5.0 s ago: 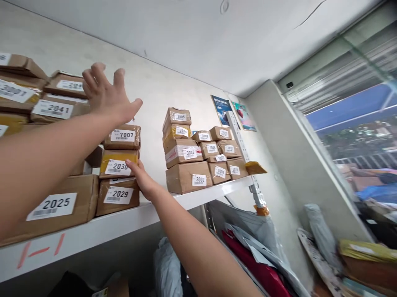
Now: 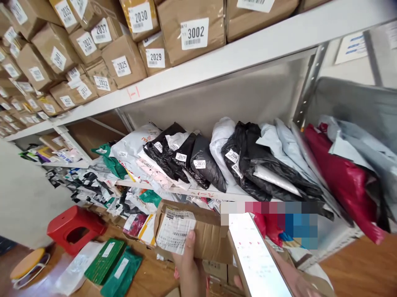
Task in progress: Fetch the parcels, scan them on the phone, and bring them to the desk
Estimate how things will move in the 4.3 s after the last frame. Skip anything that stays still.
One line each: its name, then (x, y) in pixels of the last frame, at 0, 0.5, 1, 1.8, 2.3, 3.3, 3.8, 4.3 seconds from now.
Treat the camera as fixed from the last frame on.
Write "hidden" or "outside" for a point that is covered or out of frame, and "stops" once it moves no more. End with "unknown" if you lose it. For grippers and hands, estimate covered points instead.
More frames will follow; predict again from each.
brown cardboard parcel with large shipping label: (192, 233) (153, 281) outside outside outside outside outside outside

